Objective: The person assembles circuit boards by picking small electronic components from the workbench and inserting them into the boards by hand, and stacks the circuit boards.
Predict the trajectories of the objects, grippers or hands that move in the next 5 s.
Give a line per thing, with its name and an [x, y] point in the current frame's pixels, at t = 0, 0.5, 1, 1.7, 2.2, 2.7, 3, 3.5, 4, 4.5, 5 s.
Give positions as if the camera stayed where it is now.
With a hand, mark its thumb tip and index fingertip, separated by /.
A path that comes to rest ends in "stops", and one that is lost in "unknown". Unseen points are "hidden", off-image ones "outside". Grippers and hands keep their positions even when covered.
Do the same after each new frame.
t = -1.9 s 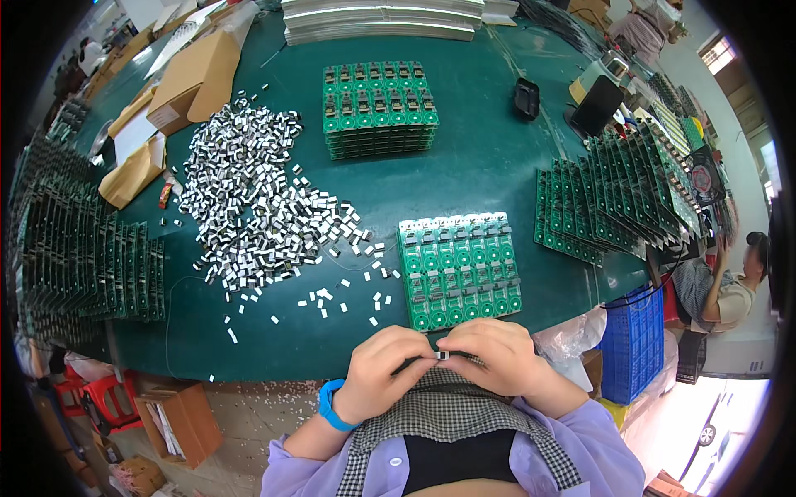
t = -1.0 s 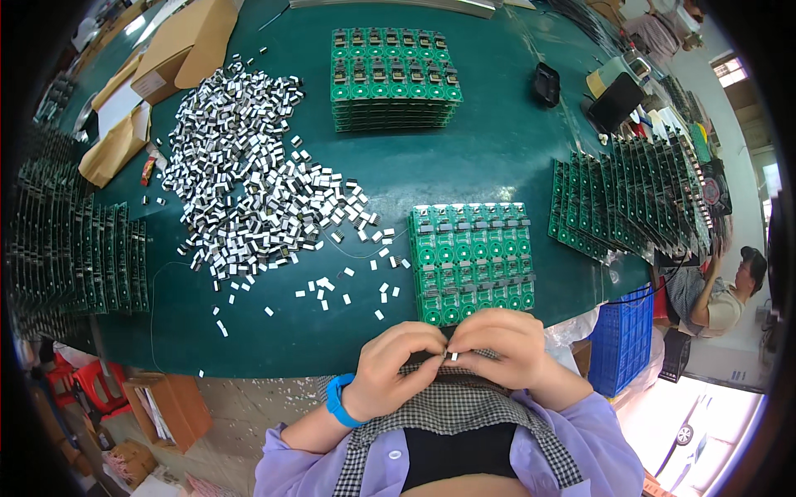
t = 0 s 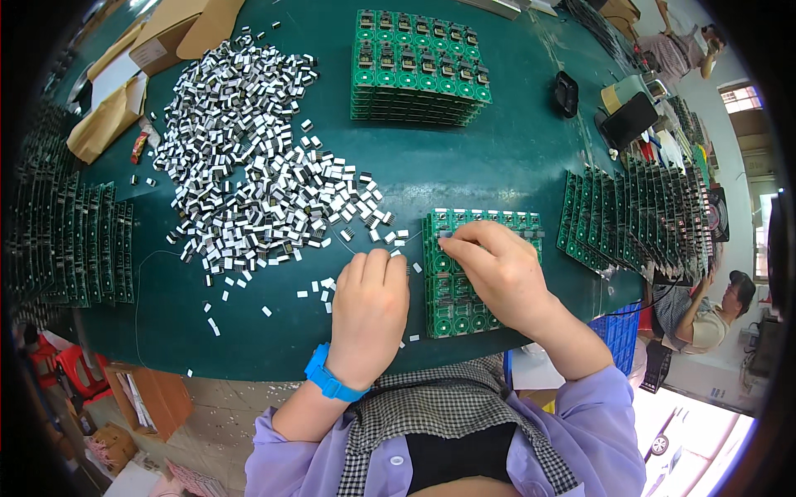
small black and white component: hidden [446, 312] [467, 336] [467, 340] [471, 349] [464, 316] [465, 244] stops
left hand: [396, 285]/[400, 265] [434, 319]/[441, 292] [450, 340]/[453, 330] [453, 339]/[443, 332] [451, 345]/[451, 338] [445, 319]/[443, 312] [383, 249]/[384, 226] [378, 257]/[380, 249] [420, 317]/[415, 272] [419, 317]/[428, 294] [413, 309]/[443, 275]
right hand: [464, 260]/[450, 241] [453, 316]/[445, 293] [472, 318]/[459, 318] [456, 345]/[458, 325] [461, 358]/[459, 339] [462, 317]/[469, 302] [473, 254]/[471, 241] [471, 250]/[472, 240] [464, 287]/[464, 264] [475, 297]/[480, 281] [486, 254]/[469, 240]

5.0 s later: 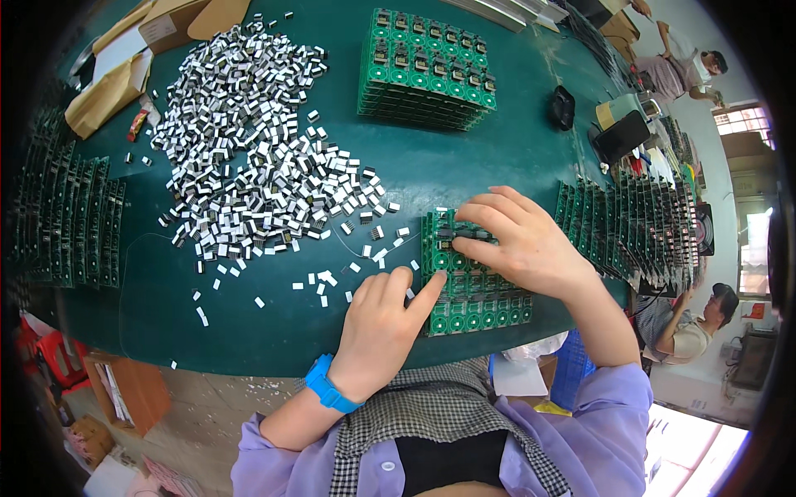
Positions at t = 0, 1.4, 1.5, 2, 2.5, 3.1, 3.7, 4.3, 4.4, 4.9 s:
small black and white component: hidden hidden hidden [431, 307] hidden hidden [452, 316] [473, 352] stops
left hand: [407, 308]/[439, 274] [411, 305]/[444, 272] [409, 305]/[443, 273] [425, 311]/[430, 286] [442, 315]/[457, 308] [450, 313]/[461, 294] [450, 322]/[452, 304] [457, 355]/[455, 343] stops
right hand: [482, 255]/[466, 240] [477, 250]/[477, 237] [477, 249]/[478, 237] [478, 270]/[485, 251] [457, 312]/[486, 279] [459, 304]/[488, 282] [481, 328]/[504, 300] [463, 353]/[474, 342] [464, 359]/[475, 343] [462, 365]/[470, 349]

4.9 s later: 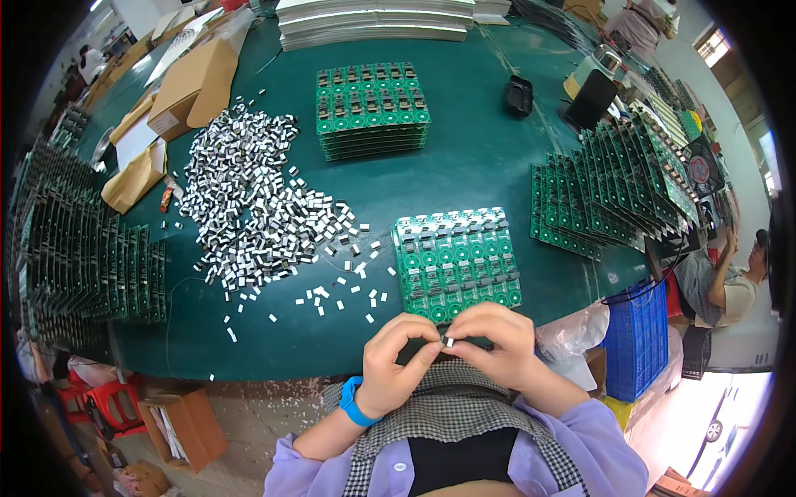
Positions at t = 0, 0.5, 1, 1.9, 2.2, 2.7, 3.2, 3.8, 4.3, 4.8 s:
small black and white component: [448, 342] [441, 328] [445, 347] [446, 344] [457, 273] [446, 244] stops
small black and white component: hidden hidden hidden hidden hidden hidden [427, 311] [445, 342] [437, 321] [460, 239]
left hand: [440, 343]/[434, 335] [428, 331]/[428, 319] [427, 353]/[434, 344] [432, 349]/[437, 336] [399, 307]/[402, 291] [350, 275]/[350, 261] [420, 318]/[417, 311] [438, 345]/[435, 337] [429, 327]/[431, 317] [375, 262]/[375, 248]
right hand: [445, 354]/[447, 337] [442, 332]/[446, 319] [444, 348]/[443, 336] [447, 349]/[450, 340] [460, 281]/[460, 269] [464, 255]/[454, 241] [432, 328]/[432, 305] [444, 359]/[442, 343] [443, 331]/[445, 316] [476, 250]/[469, 236]

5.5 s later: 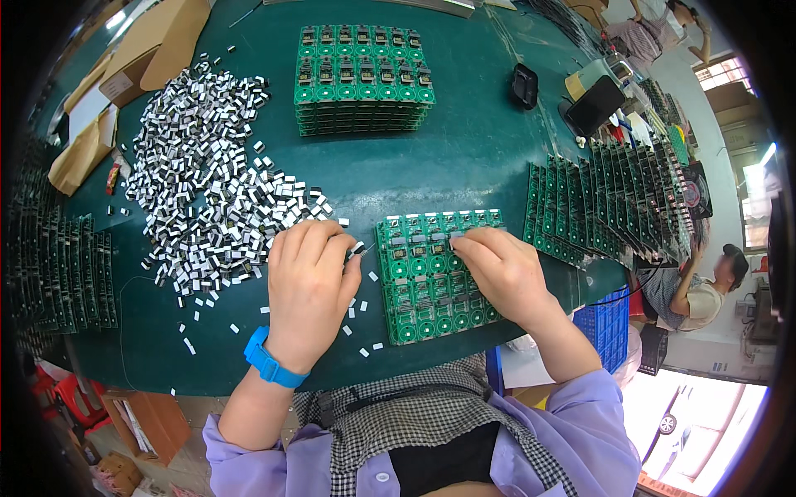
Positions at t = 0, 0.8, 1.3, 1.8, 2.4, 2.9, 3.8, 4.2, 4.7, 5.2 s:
small black and white component: [356, 247] [437, 345] [444, 350] [443, 347] [478, 242] stops
small black and white component: hidden hidden hidden hidden hidden hidden [429, 332] [434, 342] [444, 364] [443, 349]
left hand: [349, 259]/[347, 246] [422, 352]/[429, 336] [426, 351]/[425, 343] [428, 348]/[429, 338] [353, 261]/[355, 232] [341, 258]/[344, 249] [416, 333]/[414, 317] [419, 342]/[417, 335] [431, 356]/[430, 353] [428, 349]/[431, 338]
right hand: [471, 260]/[461, 242] [434, 347]/[433, 327] [437, 354]/[442, 337] [437, 354]/[445, 335] [485, 250]/[486, 239] [489, 257]/[478, 239] [429, 338]/[436, 319] [432, 344]/[439, 333] [434, 362]/[440, 349] [443, 349]/[447, 339]

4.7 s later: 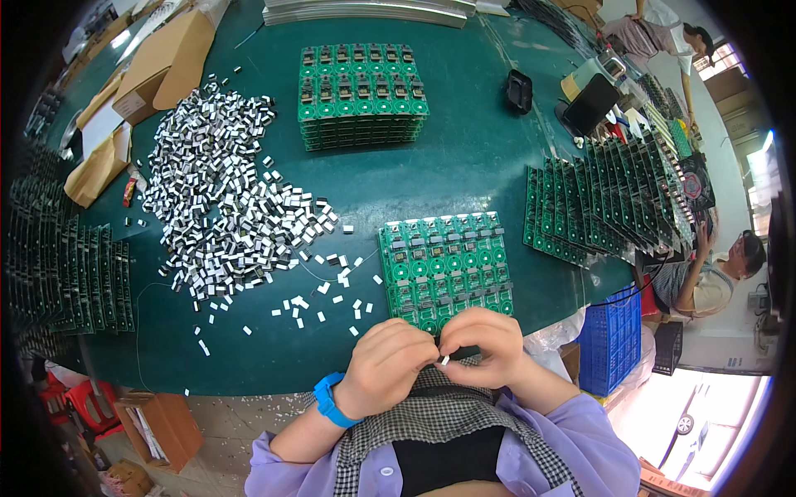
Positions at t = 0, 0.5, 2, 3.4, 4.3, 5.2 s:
small black and white component: [444, 360] [443, 346] [482, 243] stops
small black and white component: hidden hidden [355, 263] [449, 370] [438, 332] [495, 241]
left hand: [433, 354]/[431, 350] [430, 348]/[432, 336] [340, 275]/[342, 264] [434, 367]/[435, 363] [428, 338]/[428, 334] [325, 281]/[324, 269]
right hand: [436, 360]/[440, 347] [445, 347]/[447, 337] [494, 254]/[488, 241] [440, 369]/[448, 357] [444, 342]/[443, 330] [505, 254]/[498, 242]

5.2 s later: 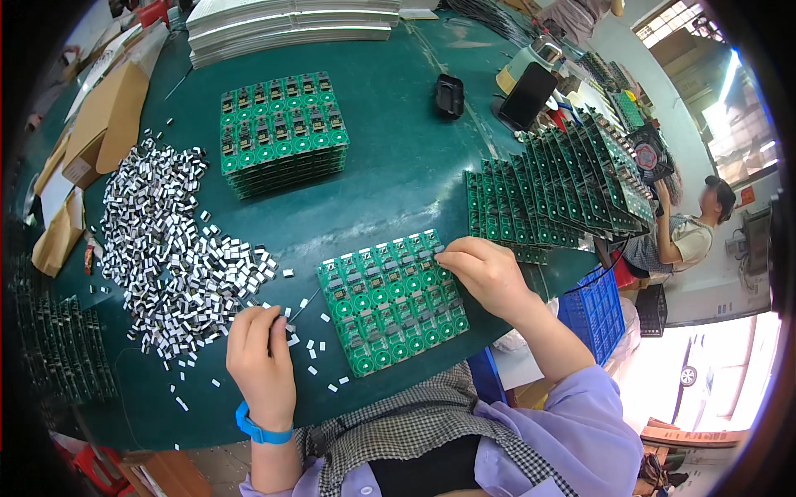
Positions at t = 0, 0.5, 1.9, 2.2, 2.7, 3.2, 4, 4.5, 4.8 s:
small black and white component: [285, 312] [385, 380] [392, 383] [388, 382] [393, 400] [394, 399] [370, 347] [368, 346] [363, 345]
left hand: [278, 325]/[274, 314] [374, 381]/[367, 341] [379, 388]/[377, 379] [374, 384]/[370, 380] [374, 405]/[378, 398] [383, 401]/[383, 393] [208, 317]/[189, 284] [277, 347]/[270, 340] [323, 377]/[314, 361]
right hand: [453, 267]/[443, 257] [391, 386]/[384, 368] [391, 391]/[389, 376] [386, 387]/[386, 373] [389, 402]/[389, 392] [395, 400]/[395, 393] [383, 352]/[374, 346] [387, 349]/[372, 341] [376, 357]/[366, 342]

